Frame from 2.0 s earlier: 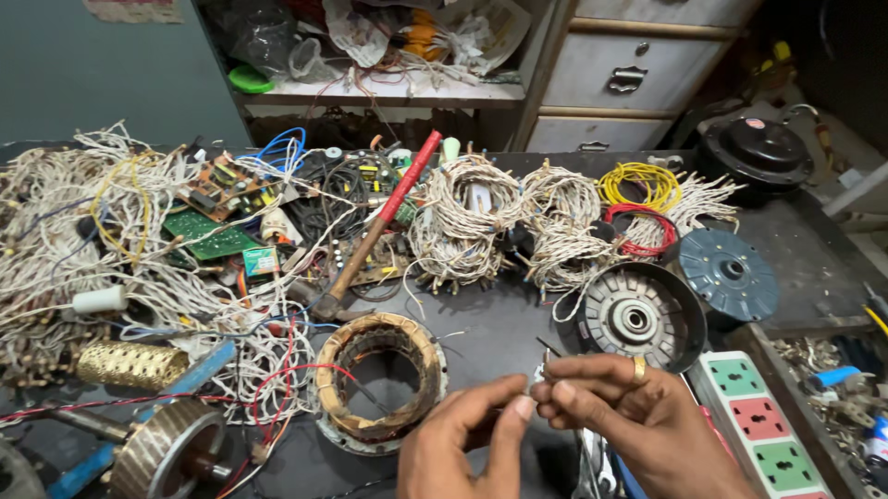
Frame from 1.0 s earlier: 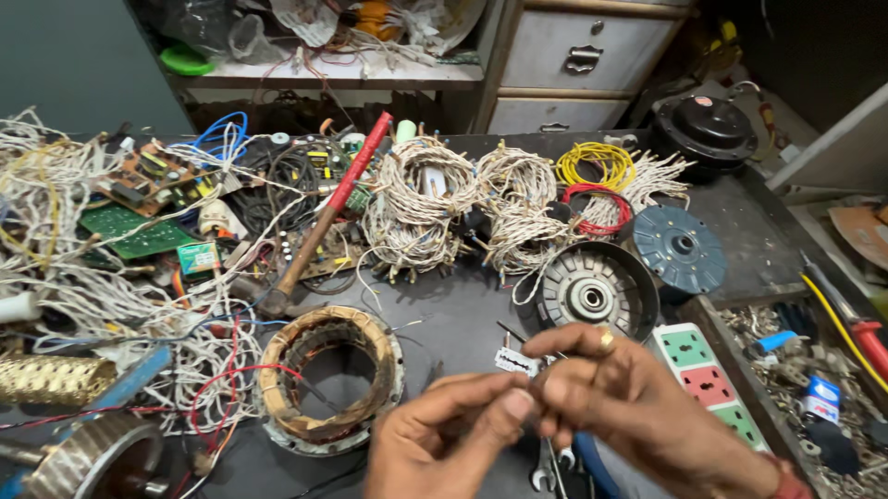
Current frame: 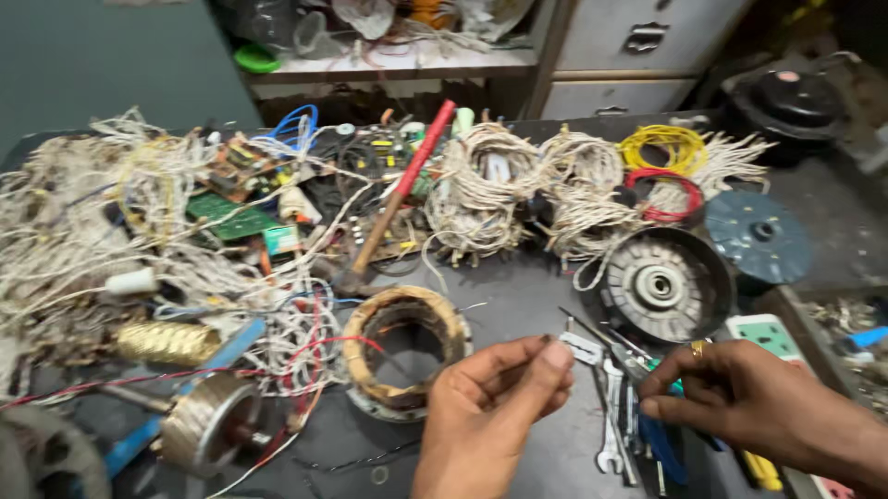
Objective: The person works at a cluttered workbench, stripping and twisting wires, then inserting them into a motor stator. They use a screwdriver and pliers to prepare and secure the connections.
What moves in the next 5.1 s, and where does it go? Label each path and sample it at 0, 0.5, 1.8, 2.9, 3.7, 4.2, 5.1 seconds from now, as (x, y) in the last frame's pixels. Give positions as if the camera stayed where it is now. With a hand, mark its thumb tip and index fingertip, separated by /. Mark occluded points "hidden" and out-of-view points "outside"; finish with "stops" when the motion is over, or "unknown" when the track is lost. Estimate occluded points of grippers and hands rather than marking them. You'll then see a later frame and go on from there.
green-handled screwdriver: (635, 371) (635, 371) (586, 390) (557, 389) (539, 381) (533, 387) (522, 387)
fine bare wire strand: hidden hidden (467, 332) (471, 332) (483, 331) (475, 332) (494, 348)
left hand: (549, 361)/(553, 360) (524, 368)/(529, 363) (456, 337)/(472, 333) (465, 336)/(477, 332) (479, 346)/(488, 331) (476, 343)/(483, 333) (490, 359)/(508, 353)
right hand: (659, 413)/(678, 411) (664, 404)/(675, 401) (619, 409)/(593, 373) (576, 417)/(556, 372) (554, 411)/(552, 370) (556, 394)/(542, 386) (540, 397)/(522, 388)

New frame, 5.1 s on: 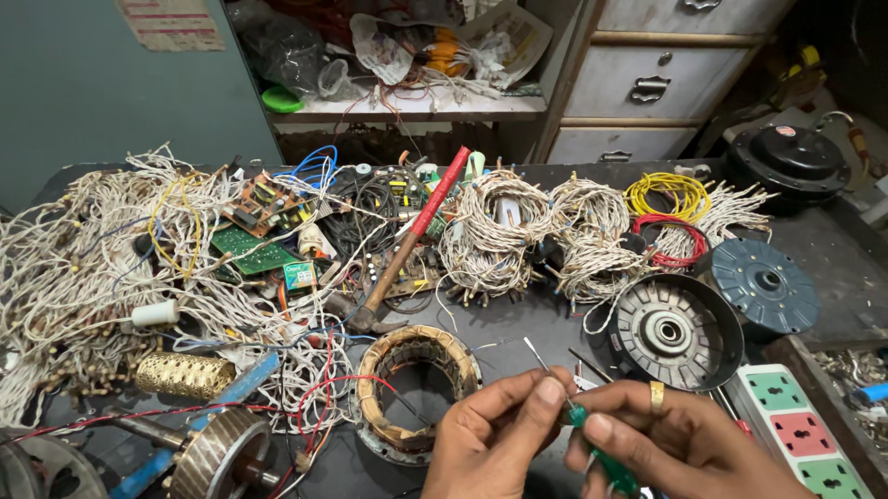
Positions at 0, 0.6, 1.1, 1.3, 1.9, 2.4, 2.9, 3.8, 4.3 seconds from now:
green-handled screwdriver: (580, 420) (592, 439) (616, 446) (614, 438) (627, 469) (622, 448) (562, 459) stops
thin black wire piece: hidden outside outside outside outside outside outside (480, 420) (508, 363)
fine bare wire strand: (552, 380) hidden hidden hidden hidden (338, 341) (289, 359) hidden hidden
left hand: (549, 391)/(567, 385) (576, 404)/(580, 395) (591, 409)/(587, 409) (585, 411)/(589, 409) (477, 353)/(497, 343) (311, 308)/(347, 287) (247, 304)/(278, 279) (321, 309)/(356, 294) (451, 333)/(472, 325)
right hand: (600, 432)/(579, 421) (608, 462)/(608, 438) (626, 460)/(628, 430) (632, 453)/(628, 429) (639, 483)/(628, 456) (633, 472)/(635, 439) outside (521, 423)/(519, 399) (535, 389)/(540, 370)

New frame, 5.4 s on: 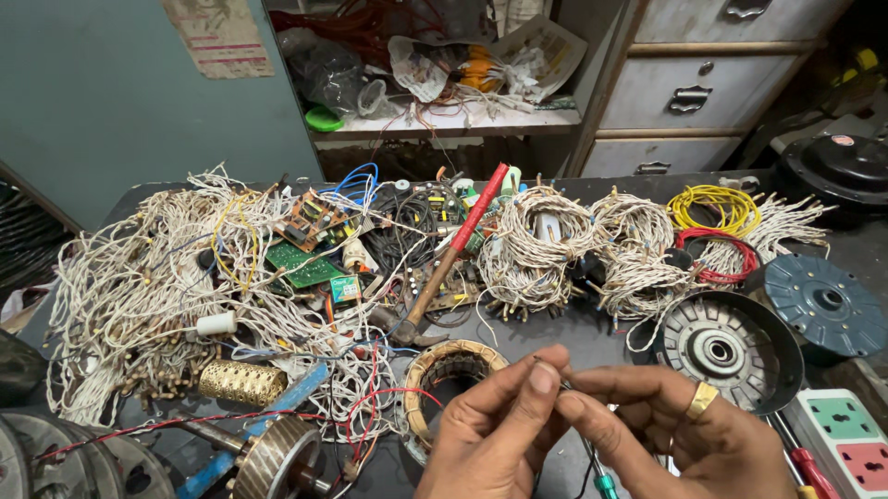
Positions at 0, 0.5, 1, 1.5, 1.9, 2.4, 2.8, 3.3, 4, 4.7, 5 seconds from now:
thin black wire piece: (569, 388) (569, 390) (573, 390) (455, 388) (427, 383) (425, 377) (410, 364) (414, 368) (412, 360) stops
left hand: (538, 379)/(553, 359) (550, 385)/(571, 384) (558, 388)/(570, 359) (367, 352)/(391, 326) (308, 334)/(334, 312) (297, 326)/(321, 297) (284, 318)/(307, 289) (291, 316)/(311, 290) (296, 316)/(312, 290) (313, 324)/(330, 298) (303, 319)/(323, 289)
right hand: (585, 418)/(583, 378) (590, 418)/(580, 358) (588, 414)/(584, 384) (532, 454)/(533, 432) (511, 444)/(510, 422) (506, 446)/(507, 410) (525, 431)/(501, 396) (505, 437)/(498, 422) (501, 437)/(491, 413) (504, 433)/(497, 424) (505, 426)/(492, 411)

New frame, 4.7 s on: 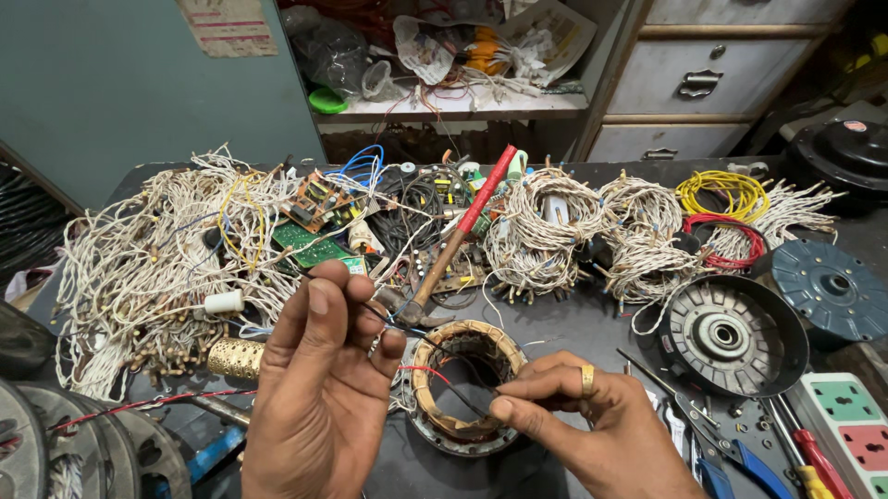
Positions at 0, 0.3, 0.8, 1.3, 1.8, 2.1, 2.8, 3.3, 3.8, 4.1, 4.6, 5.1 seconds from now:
thin black wire piece: (413, 334) (414, 336) (412, 335) (413, 335) (413, 334) (413, 335) (413, 334) (413, 333) (424, 345) (406, 368) (391, 367) (389, 368)
left hand: (316, 300)/(334, 275) (306, 295)/(326, 266) (294, 286)/(314, 259) (288, 285)/(308, 256) (292, 283)/(313, 257) (293, 283)/(315, 255) (288, 282)/(306, 256) (292, 285)/(313, 259) (463, 331)/(455, 278) (505, 374)/(507, 354) (496, 376)/(496, 351) (487, 395)/(486, 342)
right hand: (508, 412)/(501, 404) (508, 405)/(495, 391) (510, 418)/(503, 392) (536, 402)/(512, 377) (507, 415)/(499, 388) (505, 413)/(496, 387) (522, 414)/(510, 399) (512, 413)/(508, 386) (527, 396)/(520, 377) (530, 394)/(522, 371) (524, 420)/(515, 391) (519, 414)/(511, 382)

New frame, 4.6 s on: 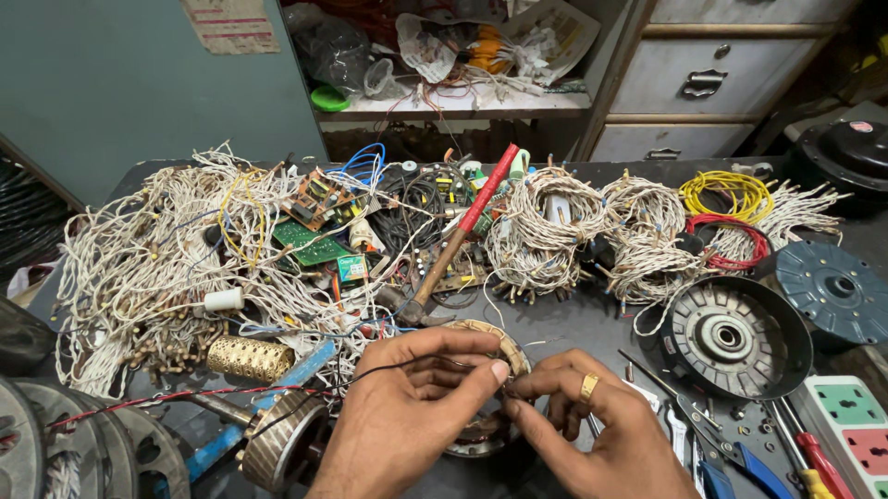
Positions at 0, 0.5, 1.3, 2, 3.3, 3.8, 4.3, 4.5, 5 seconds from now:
left hand: (496, 376)/(496, 351) (487, 394)/(486, 341) (478, 370)/(482, 348) (485, 373)/(492, 360) (493, 369)/(485, 332) (487, 363)/(480, 330) (486, 363)/(477, 329) (486, 372)/(483, 367) (491, 387)/(481, 372)
right hand: (524, 419)/(515, 391) (518, 413)/(511, 382) (505, 416)/(500, 391) (508, 409)/(502, 388) (513, 406)/(505, 385) (515, 409)/(508, 385) stops

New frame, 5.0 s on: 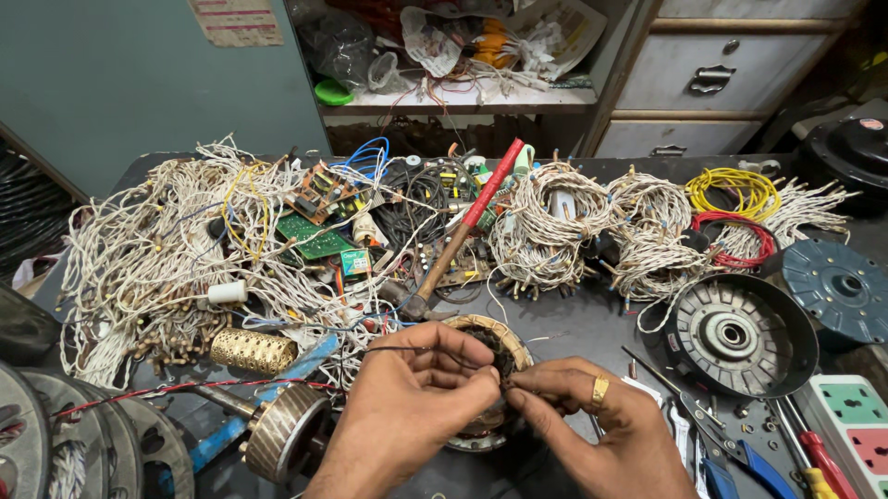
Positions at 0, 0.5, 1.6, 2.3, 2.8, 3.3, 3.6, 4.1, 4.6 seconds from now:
thin black wire piece: (391, 348) (393, 338) (392, 333) (392, 337) (391, 332) (391, 331) (389, 331) (393, 326) (401, 315)
left hand: (495, 382)/(485, 367) (501, 374)/(491, 350) (499, 385)/(484, 321) (501, 383)/(486, 322) (492, 379)/(475, 317) (493, 378)/(476, 316) (495, 378)/(477, 316) (493, 382)/(483, 319) (489, 365)/(494, 339)

